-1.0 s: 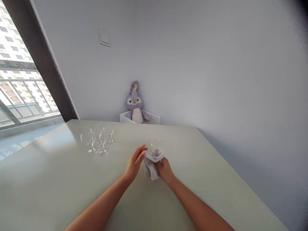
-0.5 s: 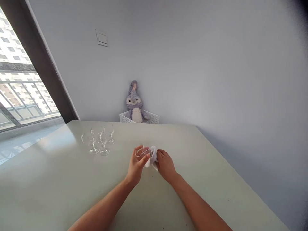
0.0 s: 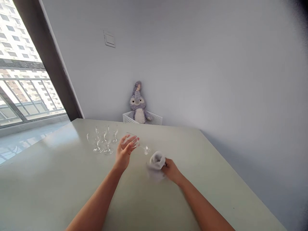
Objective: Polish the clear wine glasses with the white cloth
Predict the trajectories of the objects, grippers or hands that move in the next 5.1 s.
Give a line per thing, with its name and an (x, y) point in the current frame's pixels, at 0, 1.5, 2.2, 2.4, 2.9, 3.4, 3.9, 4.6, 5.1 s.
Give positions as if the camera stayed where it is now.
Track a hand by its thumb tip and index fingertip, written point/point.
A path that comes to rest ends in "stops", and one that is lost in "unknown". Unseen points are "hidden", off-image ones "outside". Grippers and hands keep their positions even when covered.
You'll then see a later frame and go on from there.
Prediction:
white cloth: (156, 165) (146, 180) (150, 166) (163, 154) (151, 153) (162, 162) (160, 160) (159, 160) (157, 162)
clear wine glass: (136, 143) (194, 137) stops
clear wine glass: (115, 133) (113, 133) (138, 137) (143, 139) (144, 142) (154, 147) (155, 148) (156, 152) (156, 152)
left hand: (132, 143)/(130, 137) (120, 132)/(112, 132) (135, 136)/(135, 136) (140, 139)/(139, 135) (148, 145)/(146, 138) (156, 153)/(157, 142) (157, 151)/(158, 144) (156, 151)/(159, 146) (157, 152)/(160, 147)
right hand: (159, 166)/(157, 164) (197, 148)/(196, 149) (149, 156)/(152, 161) (169, 141)/(168, 145) (155, 149)/(152, 142) (165, 144)/(158, 149) (163, 151)/(159, 156) (161, 157)/(159, 160) (160, 156)/(159, 160)

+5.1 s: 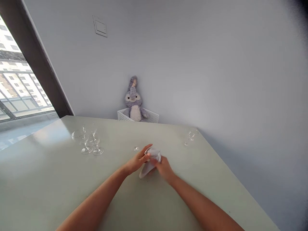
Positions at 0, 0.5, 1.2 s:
white cloth: (150, 162) (155, 156) (152, 148)
left hand: (149, 153)/(153, 148) (147, 151)/(149, 147) (144, 155)/(143, 157)
right hand: (153, 158)/(151, 161) (154, 159)/(156, 161) (152, 160)/(151, 149)

